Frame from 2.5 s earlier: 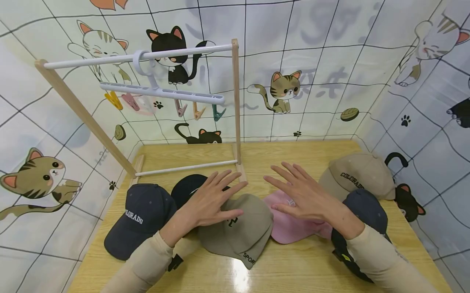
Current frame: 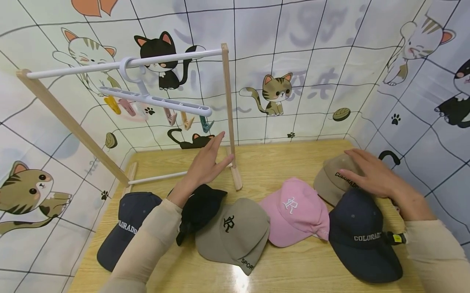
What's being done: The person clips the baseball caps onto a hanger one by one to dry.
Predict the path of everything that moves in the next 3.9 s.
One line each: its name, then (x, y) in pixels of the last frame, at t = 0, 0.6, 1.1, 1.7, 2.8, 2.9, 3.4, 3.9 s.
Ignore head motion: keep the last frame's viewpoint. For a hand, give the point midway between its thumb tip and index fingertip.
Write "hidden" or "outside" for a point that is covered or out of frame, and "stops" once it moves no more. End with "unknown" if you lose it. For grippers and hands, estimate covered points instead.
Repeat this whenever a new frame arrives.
beige COLORADO baseball cap: (340, 177) (340, 177) (340, 177) (346, 176) (341, 175) (341, 174) (341, 163) (334, 148)
wooden drying rack with white rails: (155, 120) (155, 120) (155, 120) (156, 119) (172, 115) (173, 115) (181, 114) (191, 112)
lavender hanger with colored clips: (153, 100) (153, 100) (153, 100) (152, 99) (169, 96) (170, 95) (178, 95) (187, 94)
left hand: (232, 143) (232, 134) (233, 130) (234, 129) (248, 129) (250, 128) (256, 128) (264, 128)
right hand: (346, 161) (360, 156) (365, 155) (370, 153) (365, 157) (364, 157) (359, 153) (361, 144)

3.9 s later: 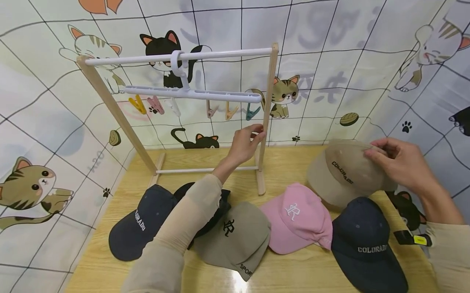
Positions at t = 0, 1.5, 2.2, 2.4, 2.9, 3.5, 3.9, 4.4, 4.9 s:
beige COLORADO baseball cap: (348, 172) (334, 168) (325, 179) (322, 181) (314, 190) (310, 195) (309, 196) stops
wooden drying rack with white rails: (195, 112) (223, 110) (237, 110) (241, 110) stops
lavender hanger with colored clips: (192, 94) (222, 89) (235, 89) (241, 88) (242, 89) (243, 89) (243, 89) (246, 89) (248, 90)
left hand: (269, 131) (293, 131) (304, 134) (309, 137) (305, 134) (302, 112) (306, 107) (309, 107) (311, 106)
right hand: (370, 151) (369, 150) (355, 160) (351, 162) (344, 168) (341, 172) stops

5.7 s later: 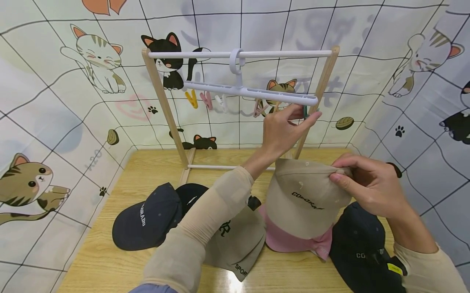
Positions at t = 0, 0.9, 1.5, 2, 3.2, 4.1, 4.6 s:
beige COLORADO baseball cap: (307, 196) (305, 195) (306, 194) (306, 192) (303, 174) stops
left hand: (317, 114) (313, 120) (311, 122) (309, 121) stops
right hand: (334, 176) (334, 174) (335, 168) (333, 168) (320, 151) (310, 144) (310, 142)

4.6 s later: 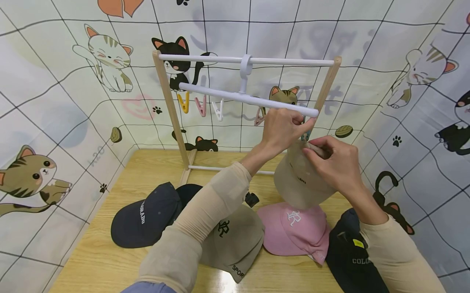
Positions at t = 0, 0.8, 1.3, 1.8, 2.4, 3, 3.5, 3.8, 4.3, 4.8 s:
beige COLORADO baseball cap: (302, 175) (301, 175) (300, 175) (299, 174) (298, 172) (298, 170) (298, 168) (297, 167) (295, 163) (291, 162)
right hand: (310, 147) (310, 145) (310, 144) (311, 143) (313, 139) (311, 137) (313, 136) (312, 134) (309, 134) (304, 137)

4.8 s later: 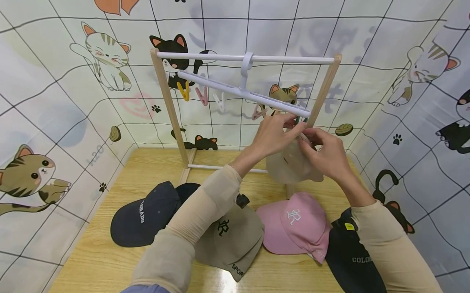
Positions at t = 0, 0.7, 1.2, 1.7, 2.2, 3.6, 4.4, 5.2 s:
beige COLORADO baseball cap: (292, 161) (283, 165) (279, 166) (278, 161) stops
navy COLORADO baseball cap: (352, 252) (352, 252) (352, 252) (352, 252) (352, 252) (352, 252) (363, 254) (366, 255)
lavender hanger with colored clips: (244, 94) (237, 90) (236, 87) (232, 84) stops
left hand: (307, 123) (295, 129) (290, 132) (283, 135) (276, 149) (254, 178) (248, 187) (250, 185)
right hand: (304, 136) (303, 148) (309, 154) (311, 160) (317, 167) (353, 194) (353, 213) (369, 222)

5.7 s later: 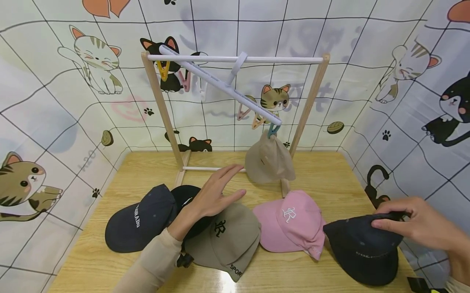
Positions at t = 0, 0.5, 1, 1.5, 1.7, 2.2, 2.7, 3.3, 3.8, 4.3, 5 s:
navy COLORADO baseball cap: (363, 247) (354, 225) (341, 213) (330, 212) (329, 211) (326, 212) (322, 213) (319, 214) (319, 214) (319, 213) (314, 208)
left hand: (247, 178) (250, 174) (251, 170) (258, 152) (259, 143) (257, 128) (264, 121) (268, 120) (269, 122) (268, 125) (267, 126)
right hand: (375, 222) (380, 206) (370, 197) (355, 192) (355, 191) (351, 191) (346, 192) (342, 192) (341, 192) (342, 189) (339, 186)

